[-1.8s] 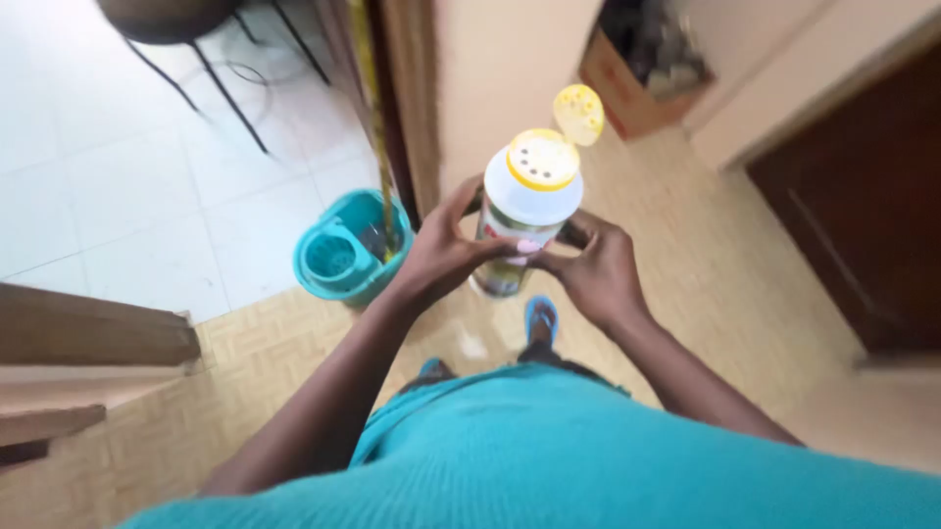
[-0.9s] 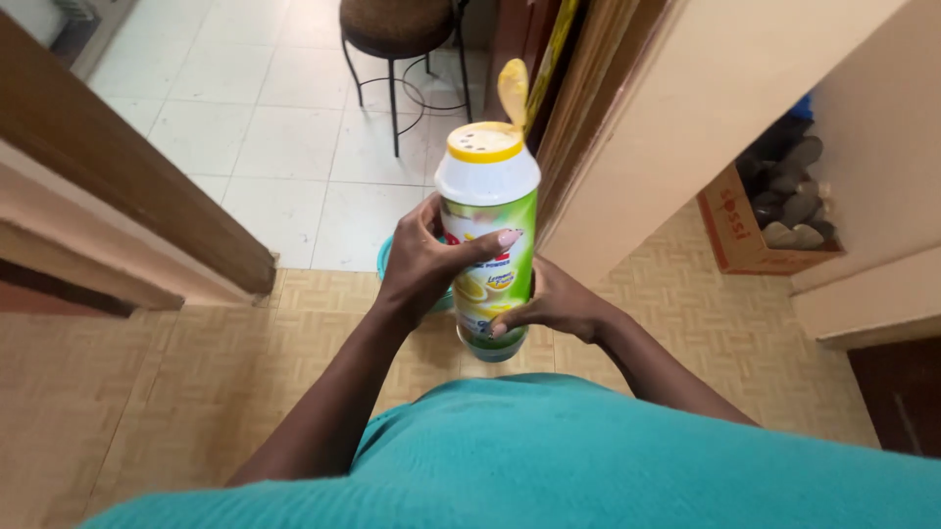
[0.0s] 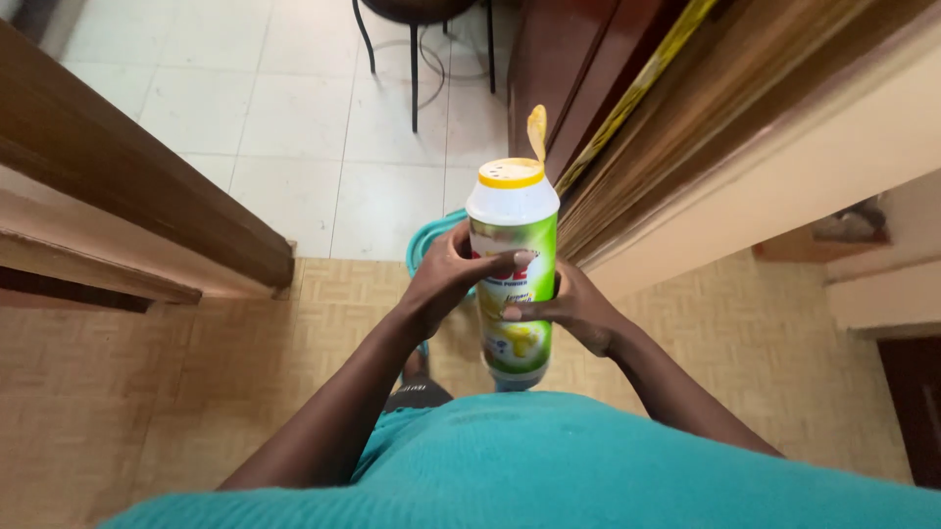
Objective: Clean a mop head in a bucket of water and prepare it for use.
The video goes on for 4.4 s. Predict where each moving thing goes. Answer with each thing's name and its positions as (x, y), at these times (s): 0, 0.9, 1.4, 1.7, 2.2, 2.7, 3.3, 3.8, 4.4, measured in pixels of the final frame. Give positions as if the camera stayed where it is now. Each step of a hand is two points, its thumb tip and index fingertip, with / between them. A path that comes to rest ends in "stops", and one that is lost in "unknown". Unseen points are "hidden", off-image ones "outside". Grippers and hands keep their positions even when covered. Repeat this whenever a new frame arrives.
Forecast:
green and white scouring powder bottle: (515, 273) (534, 255) (536, 236) (534, 230) (521, 237) (503, 264) (501, 260) (499, 253) (505, 271)
left hand: (521, 263)/(515, 234) (409, 199)/(414, 217) (404, 195)/(410, 214) (409, 196)/(413, 214) (411, 217)/(419, 233) (451, 265)/(461, 272) (451, 275)/(459, 284) stops
right hand: (507, 319)/(502, 258) (504, 255)/(532, 245) (508, 229)/(528, 225) (506, 227)/(519, 223) (497, 239)/(508, 242) (485, 266)/(506, 256) (486, 265)/(513, 248) (482, 257)/(500, 249) (489, 273)/(518, 261)

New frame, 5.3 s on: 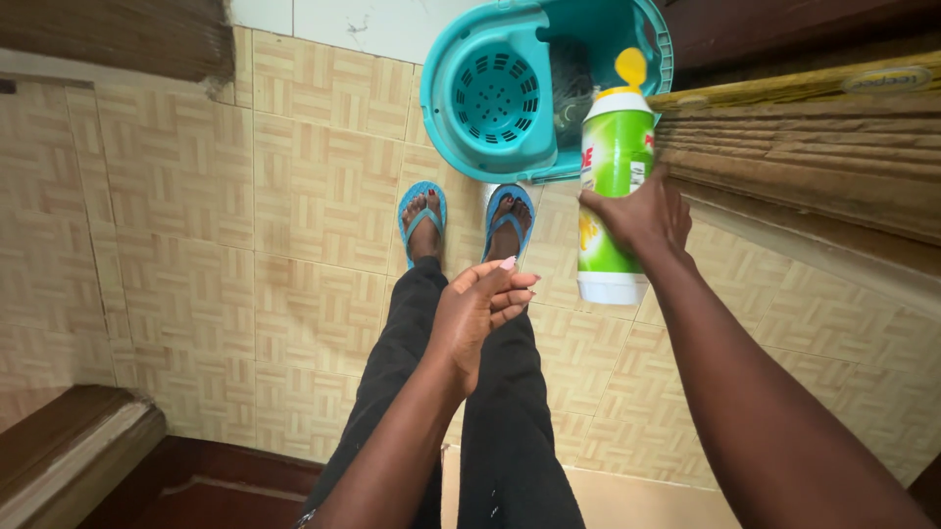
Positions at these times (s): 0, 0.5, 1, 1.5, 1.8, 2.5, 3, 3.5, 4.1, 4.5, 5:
green and white scouring powder bottle: (616, 195) (622, 223) (575, 246) (603, 155) (609, 169) (604, 181) (589, 203) (576, 243) (456, 228) (380, 161) (370, 44)
left hand: (508, 263)/(517, 269) (533, 274)/(517, 253) (544, 300)/(496, 241) (505, 293)/(479, 267) (510, 297)/(486, 276) (512, 299)/(491, 282) (511, 298)/(493, 281) (561, 294)/(507, 216) (473, 262)/(431, 196) (404, 178)/(353, 144) (398, 62)/(347, 42)
right hand: (580, 200)/(653, 169) (574, 244)/(647, 228) (528, 278)/(581, 233) (573, 168)/(607, 146) (582, 170)/(624, 167) (576, 187)/(605, 181) (561, 209)/(594, 187) (539, 272)/(590, 231) (460, 266)/(478, 207) (408, 226)/(461, 155) (522, 249)/(556, 243)

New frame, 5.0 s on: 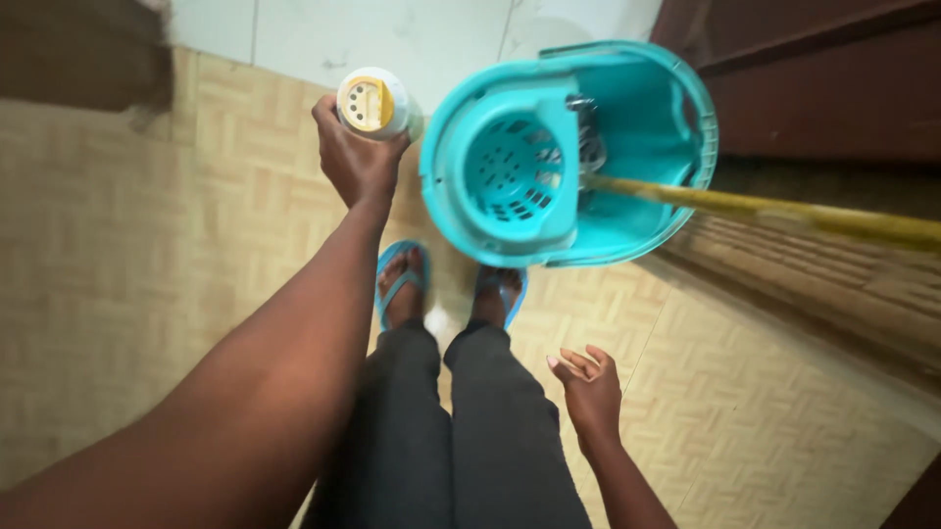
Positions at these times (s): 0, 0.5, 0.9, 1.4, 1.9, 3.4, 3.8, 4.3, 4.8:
green and white scouring powder bottle: (376, 106) (407, 73) (418, 83) stops
left hand: (409, 129)/(344, 101) (441, 101)/(384, 62) (390, 205)/(307, 156) outside unknown
right hand: (552, 360)/(588, 348) (587, 296)/(625, 286) (640, 355)/(685, 330) unknown

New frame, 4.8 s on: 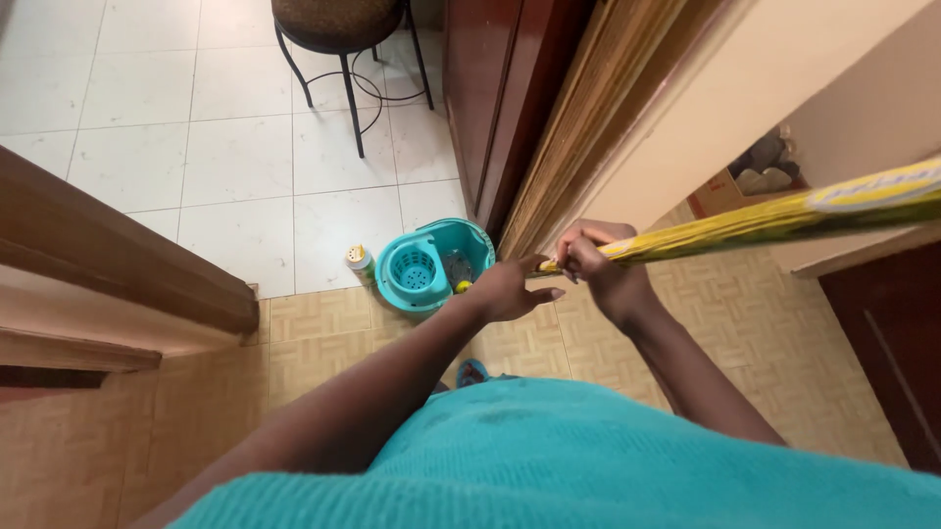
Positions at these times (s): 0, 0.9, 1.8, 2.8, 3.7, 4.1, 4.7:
mop with yellow handle: (640, 248) (649, 289) (759, 352) (784, 405) (886, 490) (940, 500) (915, 399)
teal mop bucket with wringer: (434, 267) (434, 267) (488, 458) (583, 508) (706, 474) (714, 427) (765, 397)
left hand: (560, 298)/(544, 255) (522, 366)/(511, 367) (657, 519)/(642, 464) outside/(721, 518) outside/(716, 521) (768, 484)/(745, 454) (863, 475)/(831, 427)
right hand: (574, 243)/(566, 261) (518, 387)/(510, 411) outside outside outside outside outside

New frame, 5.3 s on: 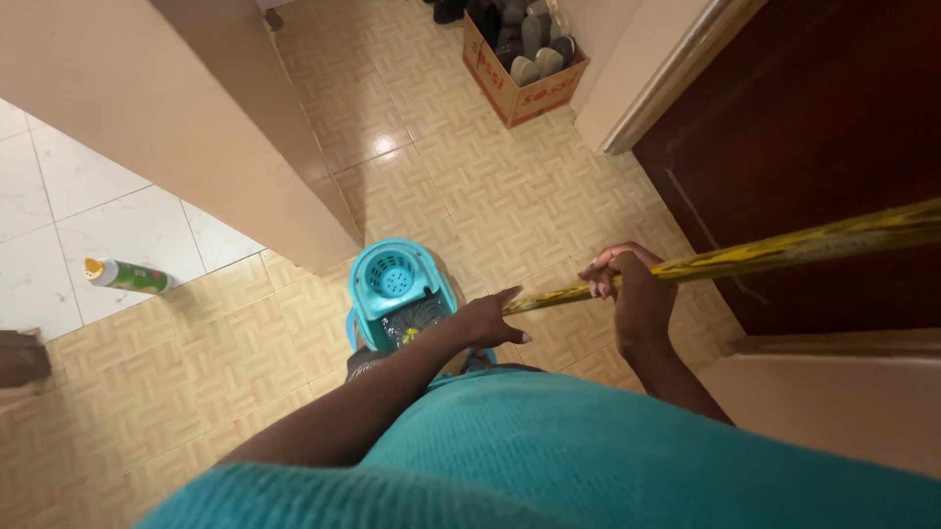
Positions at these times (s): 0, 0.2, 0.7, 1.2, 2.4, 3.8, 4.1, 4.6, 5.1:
mop with yellow handle: (654, 273) (677, 266) (752, 321) (801, 324) (765, 211) (479, 254) (470, 209) (560, 199) (766, 246)
teal mop bucket with wringer: (401, 298) (427, 287) (510, 274) (579, 283) (589, 302) stops
left hand: (526, 339)/(512, 286) (547, 345)/(547, 285) (572, 365)/(598, 311) (580, 364)/(619, 317) (518, 278)/(518, 262) (554, 318)/(571, 282) (518, 256)/(516, 230) (603, 274)/(596, 248) (516, 294)/(512, 272)
right hand: (616, 260)/(601, 265) (638, 253)/(624, 257) (753, 290)/(739, 287) (791, 291)/(770, 285) (716, 197)/(710, 209) (520, 328)/(515, 309) (506, 301)/(520, 280) (559, 286)/(563, 279) (714, 252)/(727, 249)

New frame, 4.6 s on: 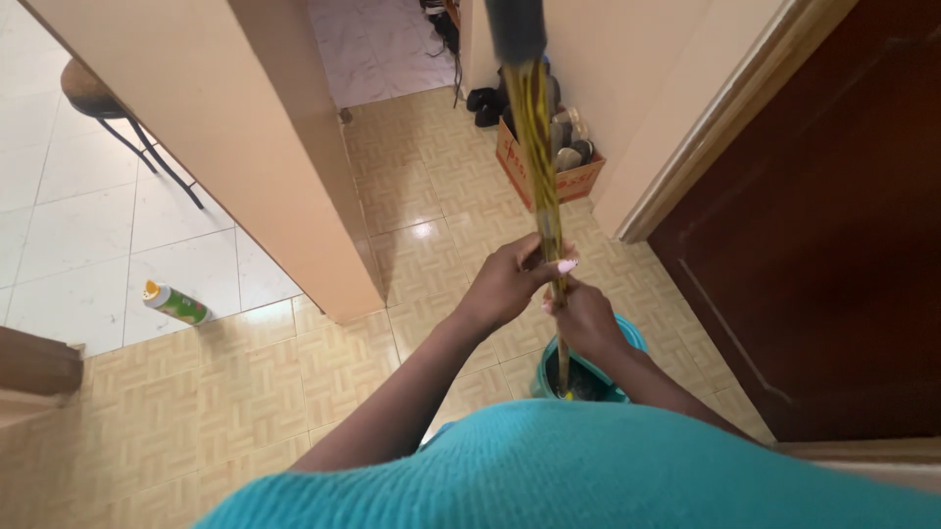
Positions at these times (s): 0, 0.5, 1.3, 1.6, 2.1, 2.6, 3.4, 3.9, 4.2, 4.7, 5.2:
mop with yellow handle: (547, 220) (727, 277) (771, 369) (782, 374) (762, 358) (751, 307) (766, 343) (766, 352) (783, 359) (749, 372) (818, 390)
left hand: (573, 270)/(572, 255) (508, 302)/(508, 288) (513, 328)/(515, 321) (516, 344)/(517, 338) (527, 330)/(526, 323) (525, 320)/(529, 311) (521, 315)/(527, 309) (525, 333)/(530, 329) (537, 342)/(535, 333) (539, 349)/(537, 341) (533, 342)/(533, 337)
right hand: (548, 303)/(553, 300) (682, 281)/(697, 282) (757, 326)/(753, 343) (842, 335)/(841, 343) (765, 319)/(768, 329) (716, 292)/(717, 301) (755, 322)/(752, 338) (734, 335)/(725, 335) (805, 326)/(784, 335) (702, 348)/(686, 360) (897, 340)/(852, 353)

